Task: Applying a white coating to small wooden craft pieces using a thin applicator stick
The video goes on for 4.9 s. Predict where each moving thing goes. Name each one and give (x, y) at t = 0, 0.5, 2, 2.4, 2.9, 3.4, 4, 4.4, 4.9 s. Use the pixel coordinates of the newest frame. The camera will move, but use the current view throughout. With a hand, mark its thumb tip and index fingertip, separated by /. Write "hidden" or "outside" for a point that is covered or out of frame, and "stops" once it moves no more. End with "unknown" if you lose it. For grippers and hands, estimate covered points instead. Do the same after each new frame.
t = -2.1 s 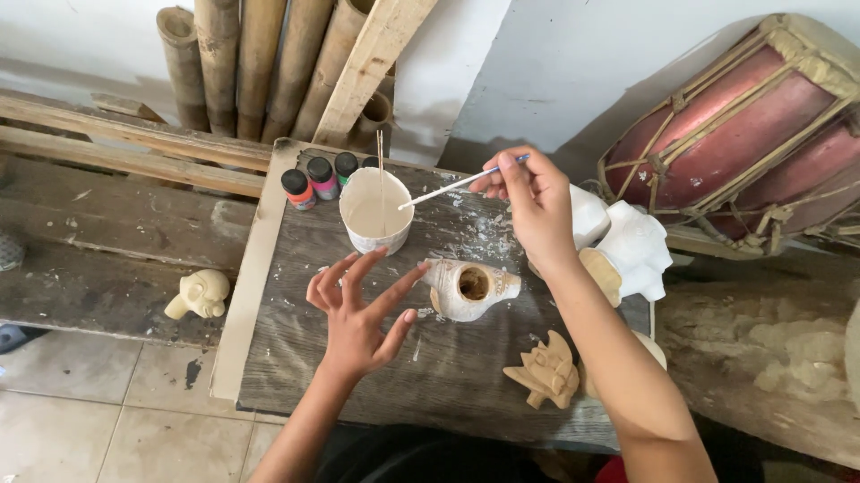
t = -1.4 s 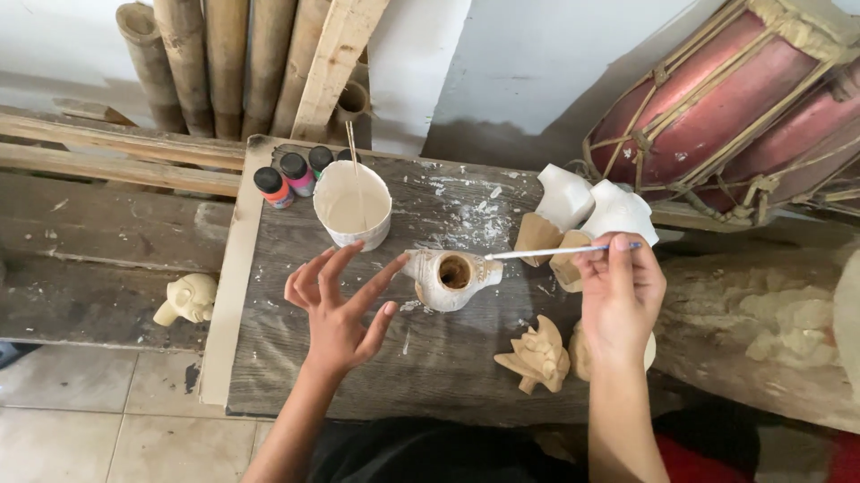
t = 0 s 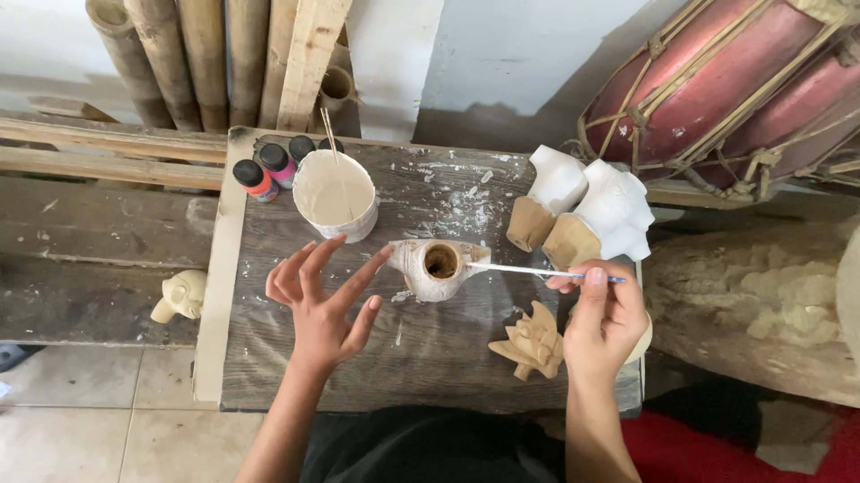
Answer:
thin white applicator brush with blue end: (544, 271) (547, 280) (547, 288) (547, 283) (545, 275) (544, 266) stops
right hand: (600, 270)/(574, 276) (602, 277)/(574, 283) (597, 289)/(570, 294) (599, 286)/(573, 292) (587, 273)/(560, 279) (588, 262)/(563, 269) (576, 255)/(552, 265) (574, 258)/(549, 268) (581, 260)/(555, 269)

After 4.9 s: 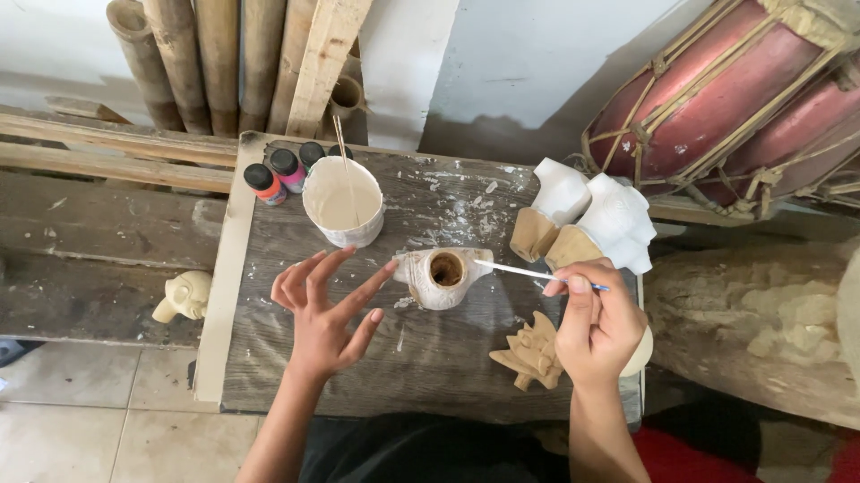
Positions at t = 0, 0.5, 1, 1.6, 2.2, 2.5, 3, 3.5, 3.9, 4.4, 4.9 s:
thin white applicator brush with blue end: (540, 275) (535, 260) (541, 264) (529, 262) (539, 270) (545, 269) (542, 276) (541, 284) (546, 290) (548, 281) (555, 287)
left hand: (383, 311)/(393, 274) (381, 312)/(393, 276) (382, 312)/(394, 276) (382, 312)/(394, 277) (383, 312)/(395, 276) (383, 315)/(395, 279) (379, 316)/(391, 278) (409, 324)/(415, 276) (459, 299)/(443, 260) (461, 303)/(447, 260) (446, 295)/(444, 264)
right hand: (582, 270)/(556, 279) (576, 260)/(551, 267) (581, 257)/(557, 266) (570, 257)/(546, 268) (578, 265)/(554, 276) (583, 265)/(558, 276) (582, 273)/(557, 284) (582, 280)/(556, 290) (583, 293)/(564, 296) (590, 286)/(571, 285) (599, 285)/(577, 289)

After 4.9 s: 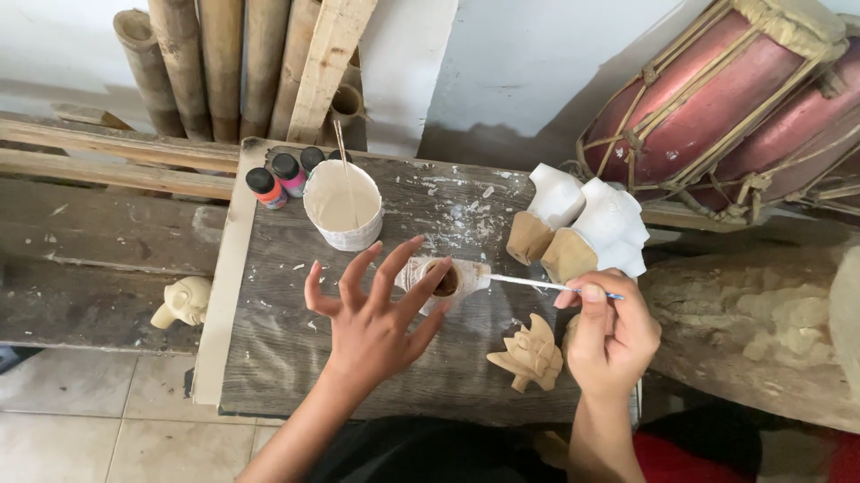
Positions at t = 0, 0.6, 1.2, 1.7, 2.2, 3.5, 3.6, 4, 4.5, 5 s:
thin white applicator brush with blue end: (552, 286) (371, 188) (366, 178) (362, 170) (408, 161) (551, 260) (551, 266) stops
right hand: (594, 283)/(573, 288) (379, 176)/(375, 177) (342, 201)/(341, 210) (368, 147)/(369, 160) (438, 126)/(429, 144) (602, 241)/(584, 253) (596, 245)/(577, 257) (597, 242)/(576, 256) (604, 250)/(581, 260) (600, 258)/(578, 267)

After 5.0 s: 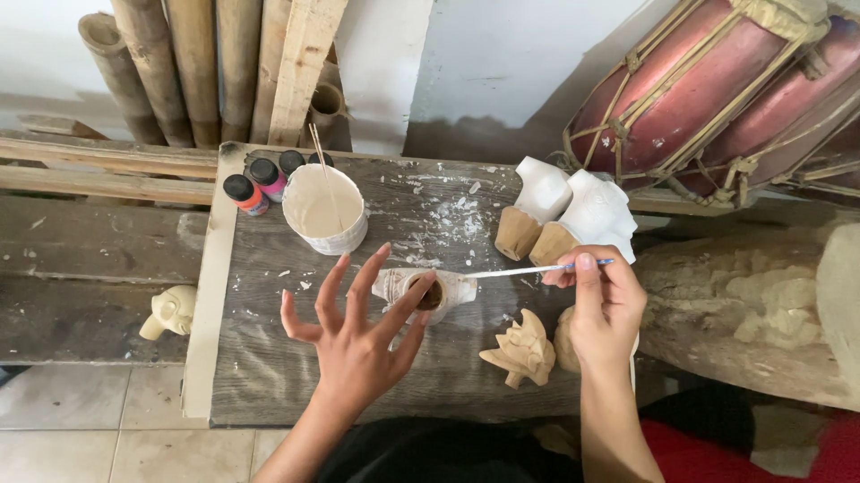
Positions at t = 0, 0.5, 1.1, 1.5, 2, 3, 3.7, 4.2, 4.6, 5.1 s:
thin white applicator brush with blue end: (537, 268) (544, 272) (548, 275) (553, 280) (552, 281) (541, 281) (533, 272) (530, 265) (533, 265) (542, 269)
left hand: (423, 303)/(427, 274) (427, 305)/(431, 278) (427, 304)/(430, 275) (427, 303)/(429, 274) (424, 304)/(429, 279) (423, 320)/(421, 300) (422, 320)/(423, 302) (429, 308)/(427, 288) (436, 298)/(432, 273) (434, 289)/(429, 264)
right hand: (586, 257)/(566, 266) (591, 257)/(571, 269) (596, 264)/(574, 272) (608, 268)/(585, 277) (603, 268)/(581, 276) (586, 258)/(566, 272) (575, 251)/(556, 263) (572, 246)/(552, 259) (575, 249)/(555, 259) (586, 254)/(565, 264)

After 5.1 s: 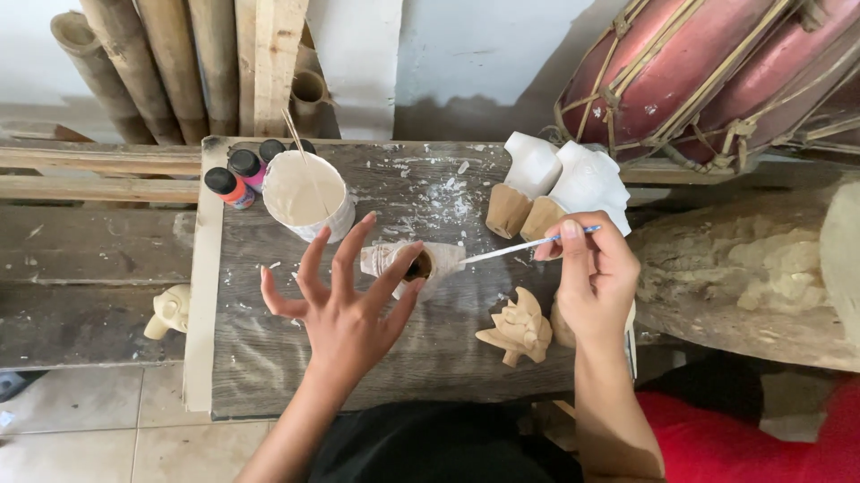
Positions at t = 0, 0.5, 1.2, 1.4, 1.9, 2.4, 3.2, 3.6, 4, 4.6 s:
thin white applicator brush with blue end: (528, 244) (525, 250) (515, 248) (507, 242) (501, 243) (496, 257) (502, 259) (480, 261) stops
left hand: (420, 271)/(413, 246) (422, 267)/(414, 243) (424, 282)/(417, 248) (425, 284)/(416, 245) (427, 286)/(416, 244) (429, 293)/(415, 243) (428, 291)/(414, 240) (426, 293)/(415, 240) stops
right hand: (571, 225)/(552, 237) (568, 231)/(548, 243) (561, 227)/(541, 240) (548, 224)/(531, 236) (540, 224)/(524, 236) (535, 237)/(517, 249) (546, 244)/(527, 253) (520, 250)/(502, 255) (515, 252)/(498, 258) (517, 254)/(498, 261)

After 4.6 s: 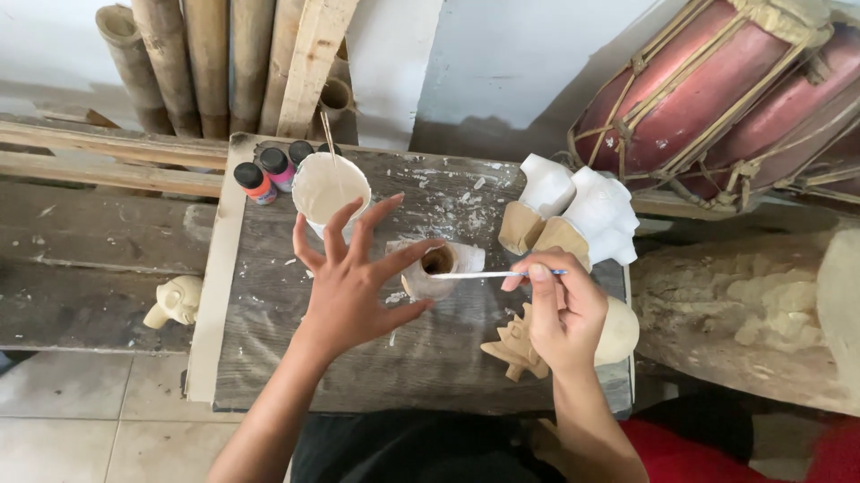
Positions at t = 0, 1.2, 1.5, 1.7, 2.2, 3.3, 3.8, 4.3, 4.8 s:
thin white applicator brush with blue end: (497, 274) (495, 268) (492, 265) (489, 261) (527, 277) (521, 278) (523, 278) (525, 279) (425, 191)
left hand: (439, 302)/(438, 246) (432, 308)/(435, 246) (430, 308)/(436, 245) (430, 308)/(434, 250) (434, 310)/(431, 249) (391, 313)/(367, 259) (394, 305)/(379, 257) (392, 299)/(379, 257) (388, 301)/(381, 253)
right hand: (538, 266)/(518, 271) (536, 261)/(516, 264) (536, 259)/(516, 262) (530, 257)/(510, 261) (566, 273)/(546, 275) (565, 273)/(546, 278) (563, 273)/(544, 278) (568, 274)/(548, 278) (451, 182)/(439, 181)

